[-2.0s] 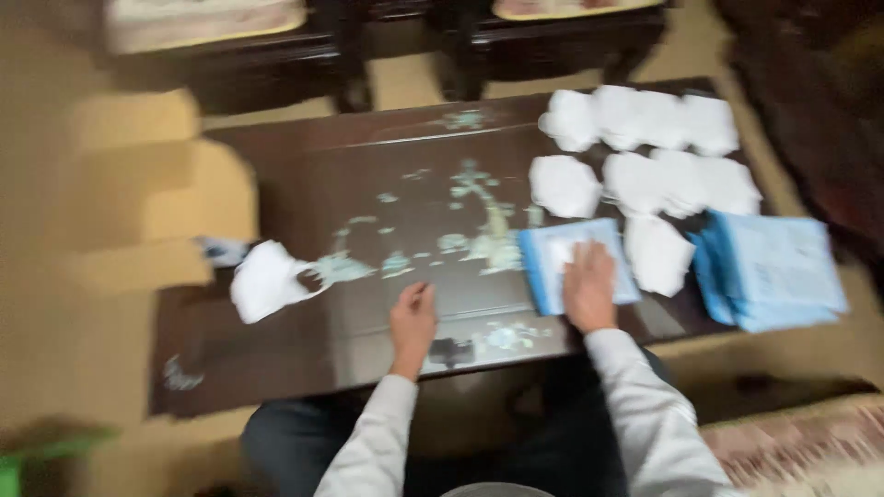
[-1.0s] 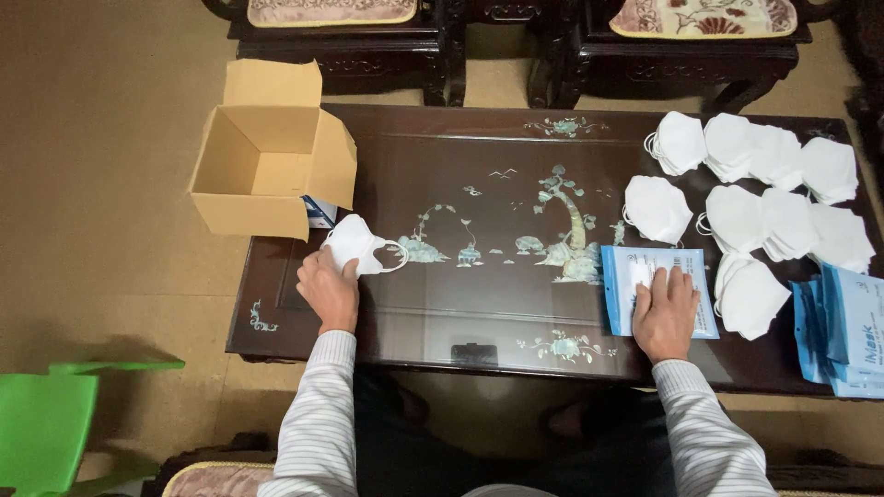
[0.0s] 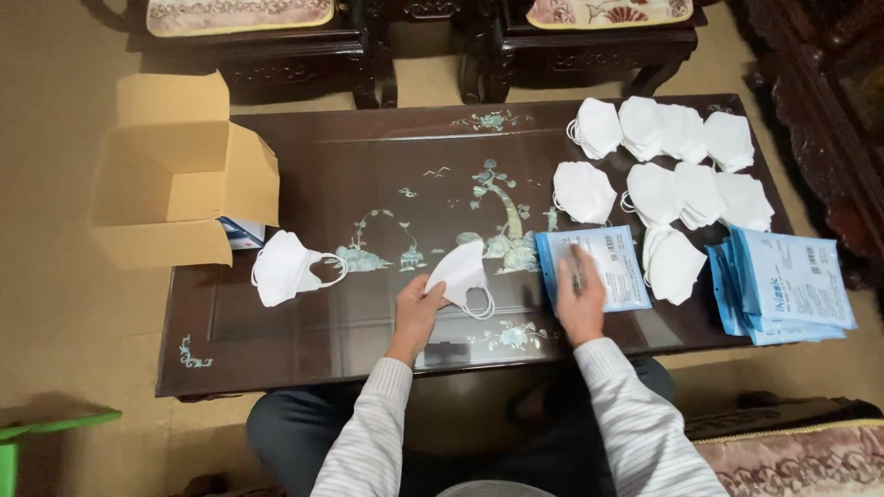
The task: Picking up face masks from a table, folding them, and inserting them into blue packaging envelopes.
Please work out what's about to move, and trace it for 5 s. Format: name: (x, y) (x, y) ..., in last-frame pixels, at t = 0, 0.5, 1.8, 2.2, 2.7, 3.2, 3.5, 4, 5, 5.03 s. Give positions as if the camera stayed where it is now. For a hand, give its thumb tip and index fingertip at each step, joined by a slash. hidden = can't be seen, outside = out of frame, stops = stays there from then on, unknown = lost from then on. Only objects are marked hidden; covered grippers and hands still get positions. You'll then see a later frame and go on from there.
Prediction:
blue packaging envelope: (593, 271) (592, 273) (592, 273) (593, 271) (554, 273) (510, 288) stops
white face mask: (460, 272) (458, 262) (453, 284) (457, 283) (488, 300) (475, 302) (473, 299) hidden hidden hidden
left hand: (445, 280)/(445, 280) (458, 278)/(450, 279) (454, 272)/(448, 273) (456, 273)/(450, 275) (485, 286)/(484, 288) (471, 293)/(468, 293) (470, 274)/(468, 282) (502, 284)/(490, 284) (466, 286)/(447, 283) (458, 286)/(441, 282)
right hand: (558, 260)/(570, 244) (470, 270)/(469, 275) (488, 274)/(495, 265) (548, 282)/(568, 267) (526, 291)/(530, 289) (491, 301)/(495, 303) (508, 286)/(519, 259) (505, 290)/(513, 258) (495, 291)/(509, 261) (497, 290)/(512, 260)

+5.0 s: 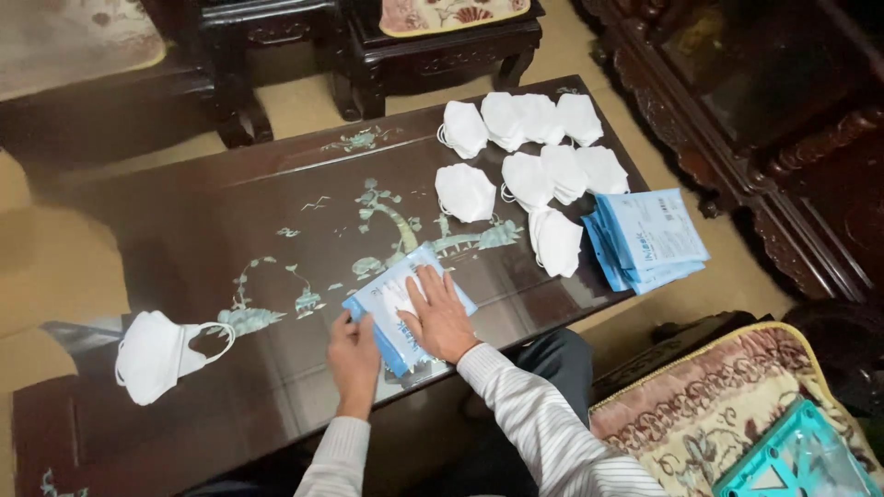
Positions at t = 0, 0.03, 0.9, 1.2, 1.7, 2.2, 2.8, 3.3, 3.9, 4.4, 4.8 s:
blue packaging envelope: (410, 308) (414, 305) (495, 262) stops
white face mask: (156, 355) (156, 355) (154, 348) (155, 346) (158, 342) (368, 302) (360, 294) (363, 299) (363, 311) stops
left hand: (368, 316)/(351, 316) (361, 318)/(344, 317) (198, 336)/(182, 326) (160, 365)/(142, 349) (158, 363)/(134, 360) (348, 310)/(346, 308) (361, 310)/(361, 310) (362, 317)/(363, 313) (350, 308)/(354, 304) stops
right hand: (400, 311)/(408, 277) (402, 310)/(410, 276) (485, 265)/(490, 245) (486, 265)/(490, 243) (484, 264)/(490, 242) (460, 265)/(471, 247) (367, 309)/(370, 314) (373, 311)/(370, 314) (381, 302)/(386, 291) (462, 272)/(471, 258) (461, 279)/(469, 273)

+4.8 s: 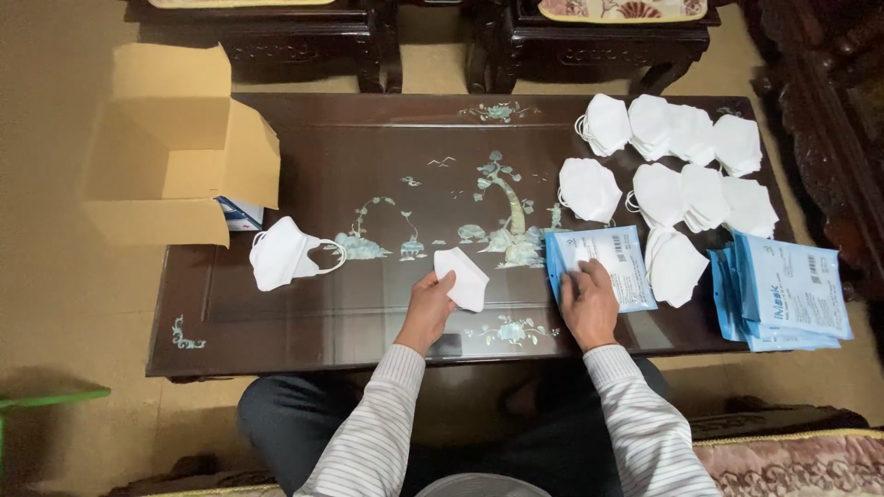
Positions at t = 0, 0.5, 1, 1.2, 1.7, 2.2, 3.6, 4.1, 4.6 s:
blue packaging envelope: (599, 269) (535, 267) (502, 279) (500, 277) (501, 278) (501, 280) (595, 269) stops
white face mask: (461, 279) (487, 291) (473, 286) hidden hidden hidden hidden hidden hidden
white face mask: (282, 253) (282, 253) (282, 253) (282, 253) (282, 253) (282, 253) (286, 246) (287, 243) (463, 266)
left hand: (457, 269)/(457, 269) (485, 281)/(483, 283) (473, 261)/(469, 269) (497, 269)/(477, 267) (487, 276)/(482, 276) (485, 279)/(475, 285) (291, 264)/(256, 255) (293, 258)/(266, 247) (445, 277)/(442, 272)
right hand: (562, 276)/(572, 272) (514, 281)/(515, 283) (501, 274)/(511, 249) (501, 278)/(510, 248) (498, 281)/(507, 250) (491, 282)/(497, 254) (582, 262)/(592, 244) stops

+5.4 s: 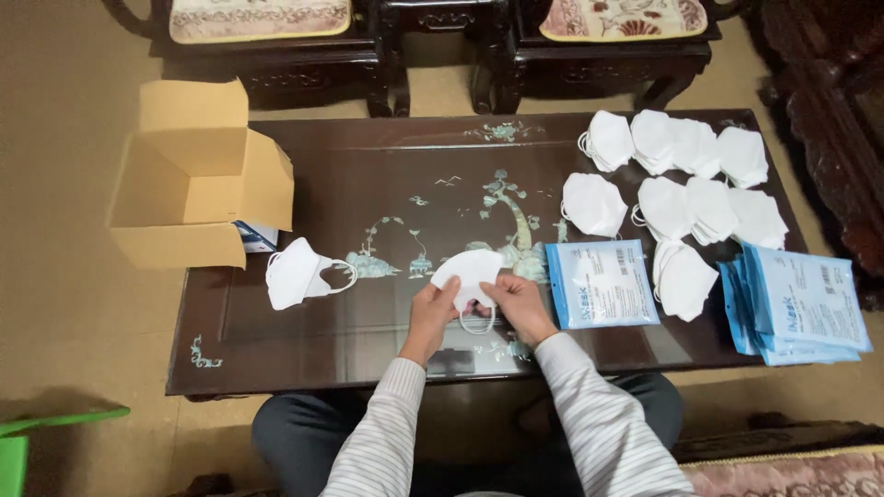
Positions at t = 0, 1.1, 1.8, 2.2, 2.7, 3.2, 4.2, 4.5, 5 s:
blue packaging envelope: (602, 284) (602, 284) (601, 281) (599, 278) (515, 287) (504, 290) (503, 292) (505, 292) (558, 288)
white face mask: (467, 273) (465, 299) (468, 292) (469, 294) (475, 300) (475, 295) hidden hidden hidden
left hand: (463, 280)/(462, 284) (441, 277)/(457, 273) (467, 282)/(465, 282) (466, 284)/(466, 283) (474, 295)/(474, 297) (481, 274)/(481, 281) (495, 283)/(477, 286) (484, 285)/(480, 292) (408, 280)/(419, 295)
right hand: (478, 283)/(479, 286) (480, 289)/(483, 281) (553, 288)/(577, 271) (567, 286)/(572, 287) (494, 304)/(498, 304) (498, 291)/(509, 262) (498, 295)/(503, 266) (492, 295)/(500, 266) (543, 288)/(552, 265)

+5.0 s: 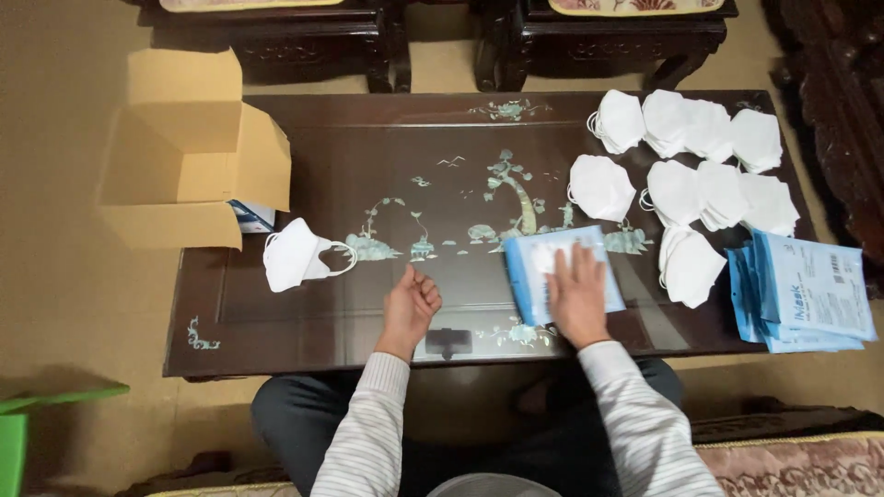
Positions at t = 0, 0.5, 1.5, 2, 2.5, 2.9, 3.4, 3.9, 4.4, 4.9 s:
blue packaging envelope: (562, 275) (615, 272) (614, 274) (614, 274) (614, 274) (614, 274) (614, 274) (615, 274) (551, 269) (501, 280)
white face mask: (294, 254) (293, 248) (454, 263) (463, 254) (462, 253) (467, 292) (464, 277) (465, 280) (494, 288) (466, 284)
left hand: (409, 263)/(420, 279) (321, 266)/(299, 262) (437, 266)/(434, 265) (460, 271)/(459, 272) (456, 273)/(457, 271) (451, 275)/(451, 268) (464, 266)/(461, 269) (461, 270)/(459, 269) (491, 276)/(488, 277) (452, 253)/(471, 263)
right hand: (547, 275)/(557, 251) (597, 269)/(610, 246) (583, 266)/(598, 248) (471, 268)/(472, 272) (473, 276)/(470, 273) (478, 277)/(480, 268) (546, 258)/(553, 251) (574, 276)/(588, 273) (531, 280)/(535, 279) (492, 278)/(504, 260)

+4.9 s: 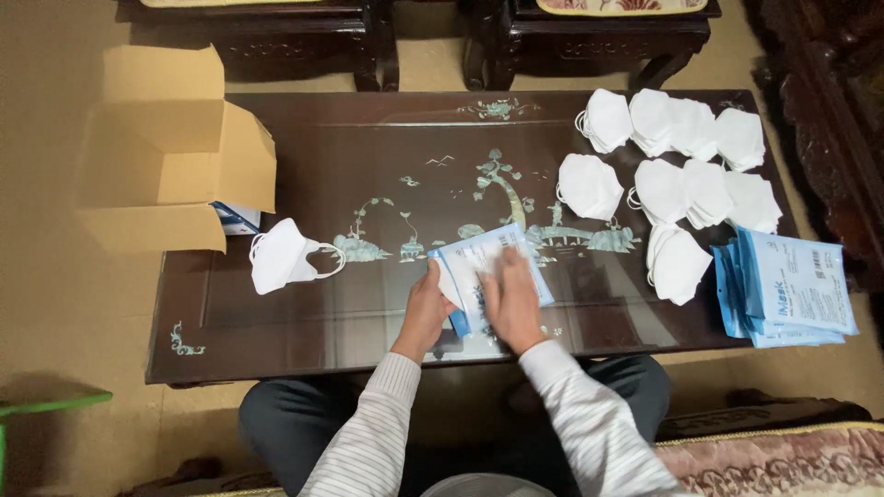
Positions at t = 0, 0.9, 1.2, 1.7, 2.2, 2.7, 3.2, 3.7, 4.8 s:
blue packaging envelope: (490, 277) (494, 275) (493, 275) (493, 279) (584, 269) (596, 264) stops
white face mask: (282, 255) (282, 255) (282, 255) (282, 255) (282, 255) (283, 250) (281, 251) (306, 254) (456, 249)
left hand: (442, 252)/(460, 262) (482, 274)/(474, 273) (481, 270)/(471, 270) (462, 273)/(453, 272) (435, 277)/(432, 269) (292, 268)/(269, 260) (283, 276)/(247, 268) (309, 268)/(299, 268) (456, 272)/(452, 272)
right hand: (482, 276)/(494, 258) (490, 281)/(495, 250) (488, 282)/(494, 250) (479, 283)/(489, 252) (568, 267)/(582, 244) (582, 262)/(595, 240) (582, 261)/(594, 240) (580, 264)/(612, 238) (464, 269)/(463, 273)

